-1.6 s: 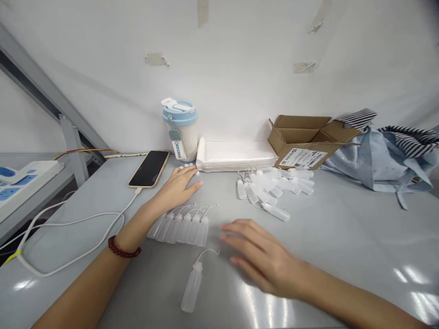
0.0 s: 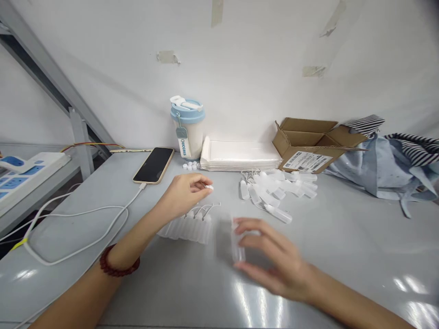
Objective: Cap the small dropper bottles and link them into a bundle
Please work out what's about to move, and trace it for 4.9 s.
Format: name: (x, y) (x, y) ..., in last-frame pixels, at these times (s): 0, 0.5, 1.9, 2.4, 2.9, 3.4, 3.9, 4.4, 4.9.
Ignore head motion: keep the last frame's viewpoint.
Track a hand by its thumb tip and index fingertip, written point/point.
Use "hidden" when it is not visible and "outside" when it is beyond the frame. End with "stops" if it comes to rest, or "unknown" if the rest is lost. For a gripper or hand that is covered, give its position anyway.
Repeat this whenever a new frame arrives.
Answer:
translucent dropper bottle: (237, 242) (257, 216) (256, 212) (256, 212) (255, 217) (259, 222) stops
small white cap: (209, 187) (238, 207) (238, 210) (239, 211) (243, 215) (250, 219) (245, 217) (244, 218) (244, 221)
left hand: (212, 187)/(211, 186) (239, 204)/(243, 204) (242, 210)/(240, 208) (244, 213)/(244, 211) (244, 217)/(249, 218) (246, 222)/(254, 224) (247, 219)/(250, 218) (247, 218)/(249, 223) (249, 226)/(248, 219)
right hand: (241, 265)/(237, 250) (271, 219)/(258, 207) (265, 211)/(248, 201) (261, 210)/(249, 204) (259, 212)/(248, 212) (259, 205)/(273, 246) (261, 214)/(248, 224) (259, 212)/(252, 233) (260, 208)/(259, 238)

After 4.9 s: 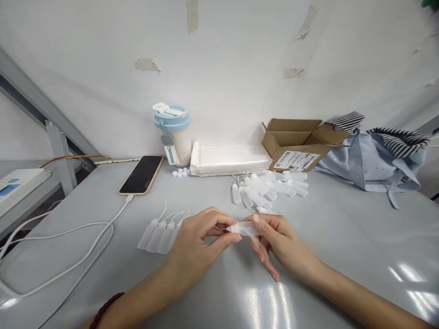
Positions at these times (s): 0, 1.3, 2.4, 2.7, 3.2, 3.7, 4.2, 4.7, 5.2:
translucent dropper bottle: (247, 228) (242, 229) (246, 229) (250, 199) hidden hidden hidden hidden hidden
translucent dropper bottle: hidden hidden hidden (195, 241) (195, 241) (195, 241) (195, 241) (196, 242) (215, 249)
small white cap: (234, 228) (230, 229) (233, 230) (238, 192) hidden hidden hidden hidden hidden
small white cap: hidden hidden hidden hidden hidden (171, 182) (196, 211) hidden hidden
left hand: (239, 234)/(238, 227) (235, 231)/(233, 238) (236, 233)/(229, 258) (216, 206)/(220, 211) (168, 180)/(176, 173) (172, 184)/(178, 179) (201, 210)/(200, 217) (203, 225)/(189, 240) (219, 247)/(205, 258)
right hand: (249, 214)/(250, 246) (247, 223)/(245, 240) (250, 229)/(241, 231) (254, 206)/(244, 203) (269, 189)/(262, 178) (233, 251)/(221, 236) (231, 252)/(222, 238) (229, 266)/(216, 242) (227, 269)/(219, 238)

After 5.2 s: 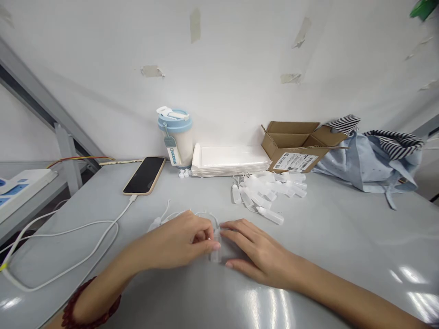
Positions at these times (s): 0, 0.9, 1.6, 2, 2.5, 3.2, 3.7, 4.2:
translucent dropper bottle: (216, 247) (225, 240) (231, 233) (232, 234) (236, 234) (242, 234) stops
small white cap: hidden hidden (220, 216) (227, 225) (226, 227) (231, 230) stops
left hand: (220, 244)/(206, 254) (216, 222)/(208, 235) (225, 212)/(221, 226) (230, 218)/(224, 230) (229, 218)/(224, 229) (233, 227)/(238, 232) (237, 229)/(231, 234) (235, 235)/(238, 227)
right hand: (228, 265)/(219, 236) (229, 264)/(217, 236) (233, 250)/(222, 237) (239, 246)/(223, 240) (247, 244)/(230, 242) (234, 241)/(228, 238) (241, 235)/(232, 238) (241, 224)/(237, 231)

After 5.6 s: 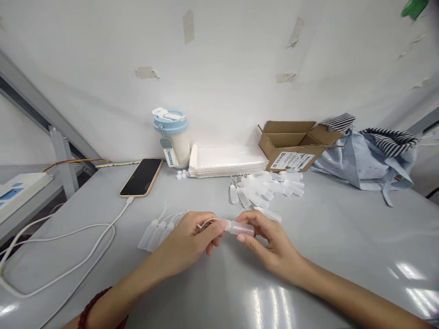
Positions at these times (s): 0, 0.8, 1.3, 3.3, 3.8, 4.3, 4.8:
translucent dropper bottle: hidden hidden hidden (187, 237) (222, 237) (226, 226) (226, 224)
small white cap: (227, 226) (231, 231) (228, 235) hidden hidden hidden hidden
small white cap: hidden hidden hidden hidden (179, 185) (216, 214) (217, 216)
left hand: (228, 222)/(220, 246) (230, 233)/(228, 248) (228, 240)/(225, 245) unknown
right hand: (238, 235)/(236, 227) (245, 226)/(235, 227) (241, 231)/(234, 231) (186, 232)/(199, 240) (218, 234)/(228, 240) (227, 230)/(221, 227) (228, 224)/(217, 222)

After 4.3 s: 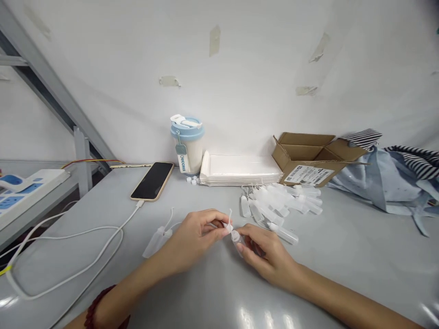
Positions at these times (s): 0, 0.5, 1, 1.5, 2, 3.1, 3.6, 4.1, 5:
translucent dropper bottle: (239, 242) (239, 239) (241, 232) (242, 229) (241, 228) (242, 231) (241, 233) stops
small white cap: (229, 228) (229, 230) (231, 229) (229, 225) (229, 225) (232, 231) (231, 233) stops
left hand: (228, 230)/(235, 228) (229, 231)/(236, 231) (230, 230)/(238, 232) (229, 227)/(232, 227) (230, 227)/(233, 226) (231, 235)/(224, 253) (232, 236)/(223, 254) (234, 232)/(222, 256) (234, 242)/(225, 251)
right hand: (239, 246)/(233, 242) (240, 240)/(229, 237) (245, 228)/(235, 228) (240, 235)/(237, 225) (243, 225)/(233, 229) (248, 224)/(239, 237) (248, 226)/(237, 236) (248, 226)/(236, 235) (249, 225)/(239, 240)

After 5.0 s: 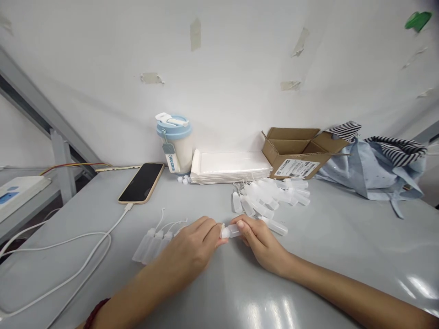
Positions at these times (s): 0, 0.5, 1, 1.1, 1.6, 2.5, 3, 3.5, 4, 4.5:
translucent dropper bottle: (234, 231) (231, 228) (232, 228) (233, 229) (233, 229) (232, 230) (247, 217) (237, 201) (230, 201) (230, 201)
left hand: (225, 238)/(217, 247) (219, 235)/(222, 243) (221, 232)/(219, 242) (219, 233)/(217, 243) (221, 232)/(224, 232) (218, 232)/(219, 240) (179, 192)/(184, 191) (176, 187)/(185, 178) (173, 188)/(179, 183) (174, 191)/(177, 186)
right hand: (239, 220)/(230, 236) (239, 223)/(229, 227) (238, 220)/(232, 234) (237, 218)/(235, 236) (237, 217)/(243, 237) (234, 223)/(229, 236) (248, 220)/(238, 215) (247, 220)/(226, 211) (235, 239)/(217, 228) (221, 247)/(219, 221)

